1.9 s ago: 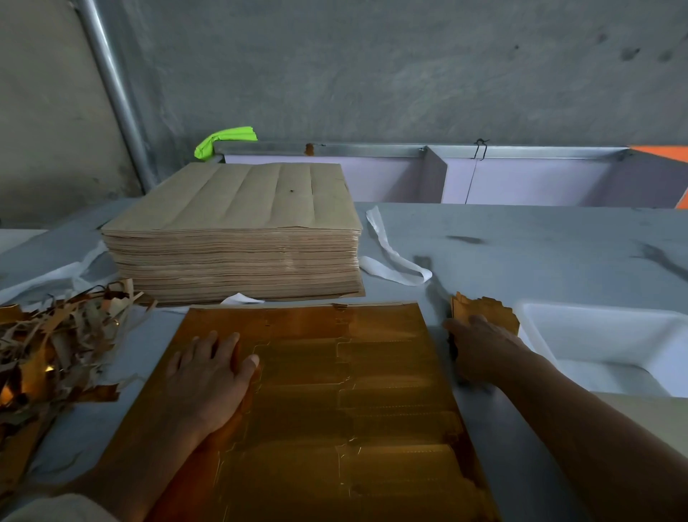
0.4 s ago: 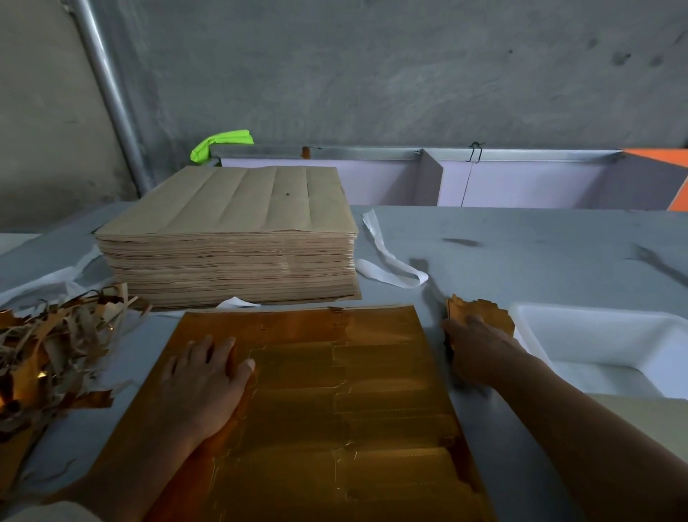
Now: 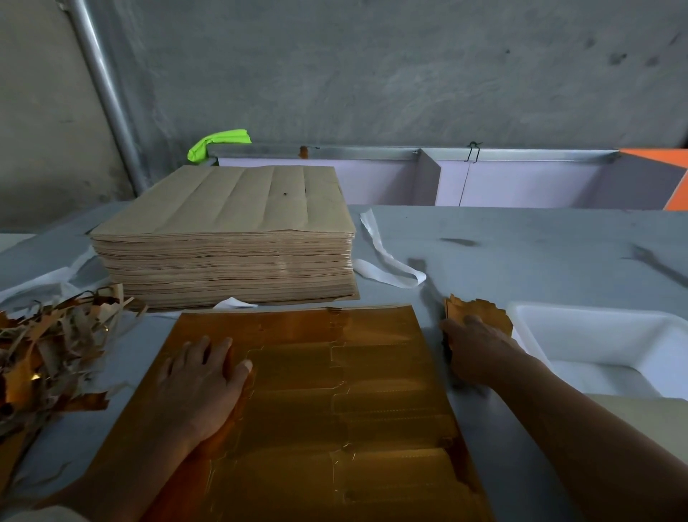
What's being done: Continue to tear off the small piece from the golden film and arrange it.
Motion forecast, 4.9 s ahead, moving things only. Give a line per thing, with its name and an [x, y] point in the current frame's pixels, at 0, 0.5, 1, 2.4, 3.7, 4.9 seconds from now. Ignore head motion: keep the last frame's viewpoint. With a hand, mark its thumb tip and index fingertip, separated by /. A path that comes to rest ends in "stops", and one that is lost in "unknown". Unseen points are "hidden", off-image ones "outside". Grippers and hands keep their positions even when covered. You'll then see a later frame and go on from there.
stack of small golden die-cut pieces: [475, 320] [475, 320] [455, 323] [463, 317] [447, 319] [443, 332]
right hand: [445, 359]/[439, 328] [446, 357]/[440, 327] [456, 331]/[455, 316] [450, 337]/[464, 317] [441, 329]/[448, 320] [454, 319]/[466, 302]

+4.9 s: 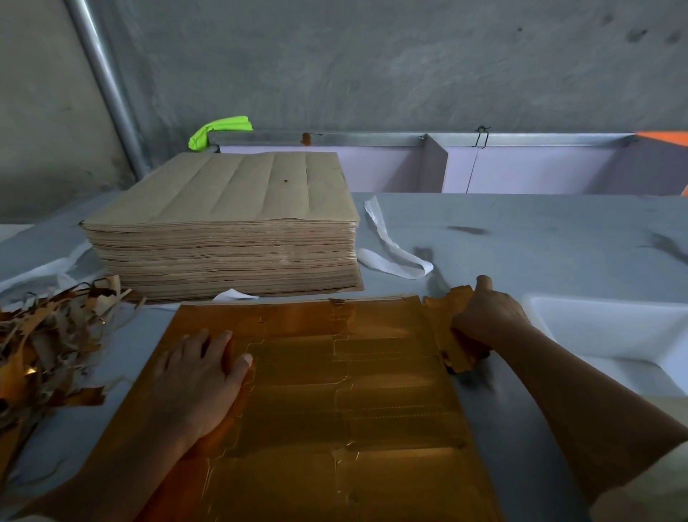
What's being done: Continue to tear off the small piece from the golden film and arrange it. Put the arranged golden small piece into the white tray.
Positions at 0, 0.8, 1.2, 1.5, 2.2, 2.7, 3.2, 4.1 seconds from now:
stack of small golden die-cut pieces: [450, 325] [445, 316] [450, 314] [471, 330] [470, 333] [470, 333] [470, 332] [438, 304]
right hand: [462, 311]/[476, 293] [446, 277]/[461, 306] [441, 268]/[462, 301] [461, 293]/[470, 300] [465, 306]/[471, 310] [444, 301]/[469, 309] [446, 296]/[470, 296] [442, 309]/[428, 290]

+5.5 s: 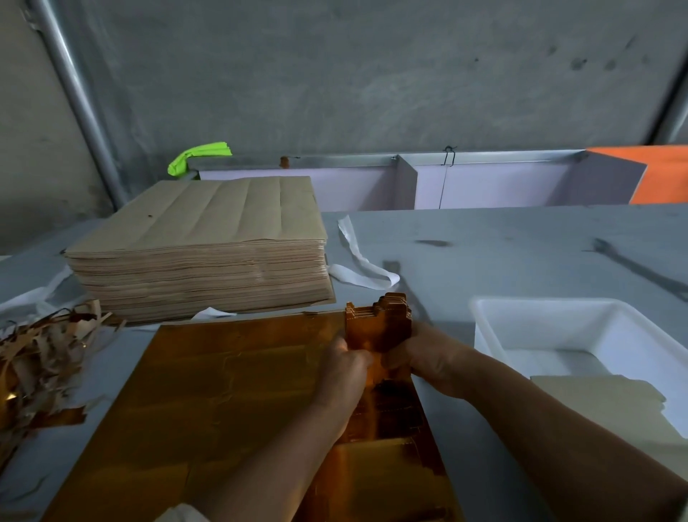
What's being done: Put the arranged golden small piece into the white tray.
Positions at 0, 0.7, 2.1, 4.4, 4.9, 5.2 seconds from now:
stack of small golden die-cut pieces: [378, 327] [380, 327] [387, 343] [441, 322] stops
left hand: [372, 355]/[373, 342] [370, 358]/[377, 345] [383, 317]/[377, 300] [453, 305]/[417, 286] [391, 304]/[389, 270] [382, 308]/[404, 286]
right hand: [382, 371]/[367, 357] [389, 364]/[376, 353] [386, 292]/[383, 300] unknown

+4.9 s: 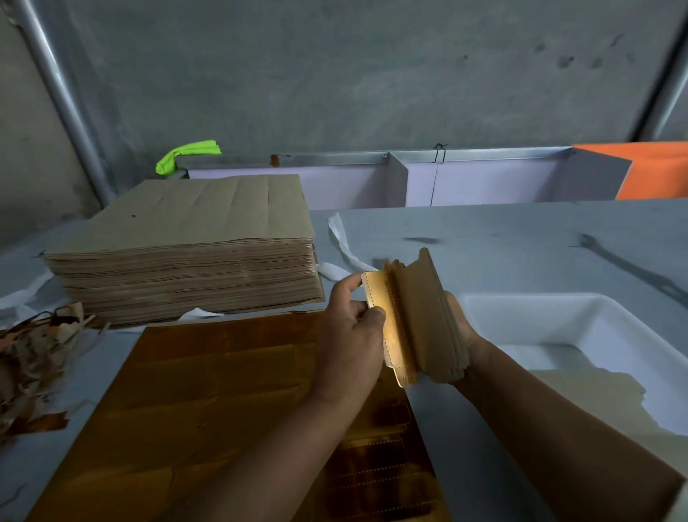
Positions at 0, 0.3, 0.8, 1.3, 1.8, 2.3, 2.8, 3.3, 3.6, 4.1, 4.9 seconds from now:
stack of small golden die-cut pieces: [425, 319] [422, 320] [419, 323] [423, 322] [424, 323] [419, 330] [372, 361] [362, 337] [364, 332] stops
single golden die-cut piece: [389, 326] [385, 328] [372, 291] [369, 289] [350, 304] [345, 318] [341, 396] hidden hidden hidden hidden
left hand: [377, 302]/[375, 267] [369, 306]/[390, 283] [406, 314]/[399, 301] [424, 323]/[389, 298] [336, 302]/[340, 286] [332, 312]/[308, 281] [337, 354]/[346, 346] [325, 272]/[355, 307] [355, 330]/[351, 318] [348, 334]/[354, 325] [358, 352]/[359, 344]

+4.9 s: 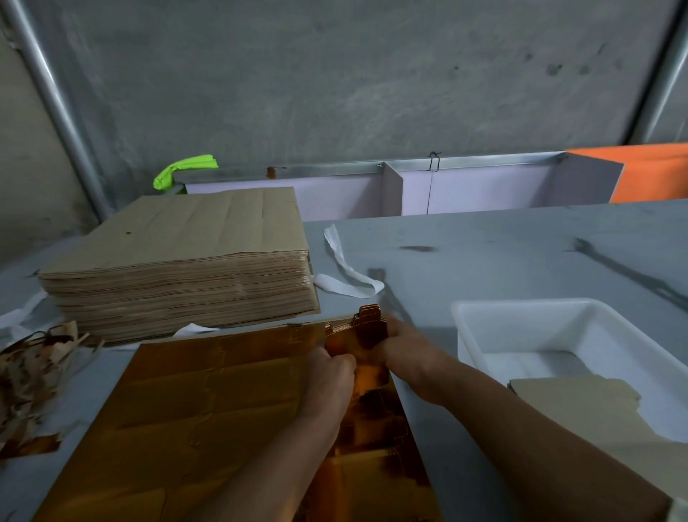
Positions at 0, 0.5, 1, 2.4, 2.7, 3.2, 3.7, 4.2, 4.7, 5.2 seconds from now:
stack of small golden die-cut pieces: [359, 341] [360, 342] [360, 344] [365, 362] [364, 362] [364, 361] [365, 354] [363, 358] [361, 356] [343, 361]
left hand: [352, 365]/[353, 357] [353, 367]/[354, 357] [352, 364]/[353, 357] [343, 314]/[346, 308] [337, 316]/[342, 310] [334, 319]/[341, 314] [365, 343]/[359, 340] [360, 360]/[354, 343] [359, 361]/[352, 349] [341, 360]/[330, 347]
right hand: [367, 363]/[352, 334] [369, 362]/[351, 342] [374, 363]/[355, 351] [376, 356]/[356, 348] [374, 353]/[358, 347] [376, 351]/[357, 343] [384, 342]/[373, 340] [376, 337]/[367, 332] [374, 340]/[363, 338] [355, 342]/[346, 336]

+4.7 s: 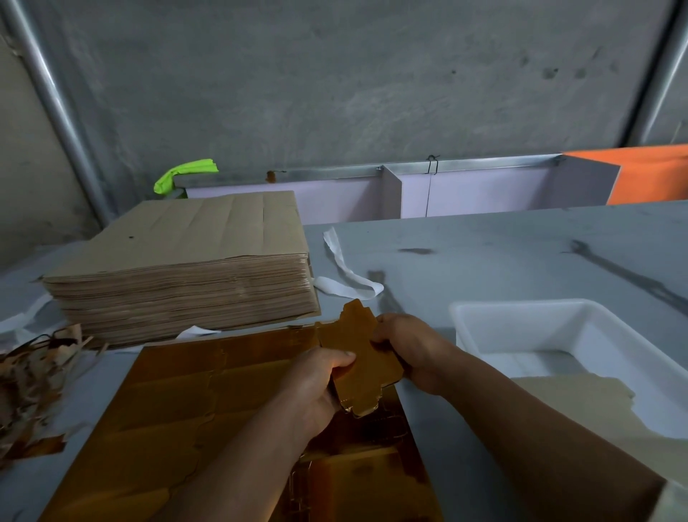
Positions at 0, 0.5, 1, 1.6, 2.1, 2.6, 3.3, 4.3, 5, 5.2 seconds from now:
stack of small golden die-cut pieces: [361, 356] [344, 361] [354, 366] [392, 352] [434, 345] [508, 329] [577, 387] [589, 403] [593, 412] [591, 413]
left hand: [359, 362]/[352, 350] [342, 361]/[331, 347] [365, 364]/[380, 370] [366, 316]/[391, 333] [390, 347]/[396, 312] [456, 323]/[461, 302] [519, 373]/[535, 358] [588, 403]/[540, 378] [589, 403]/[543, 381] [588, 405]/[542, 383]
right hand: [374, 341]/[363, 339] [356, 342]/[347, 336] [379, 346]/[351, 304] [418, 329]/[402, 311] [457, 330]/[443, 320] [535, 318]/[527, 296] [610, 380]/[605, 352] [596, 403]/[592, 377] [573, 380]/[574, 386] [572, 380]/[573, 383]

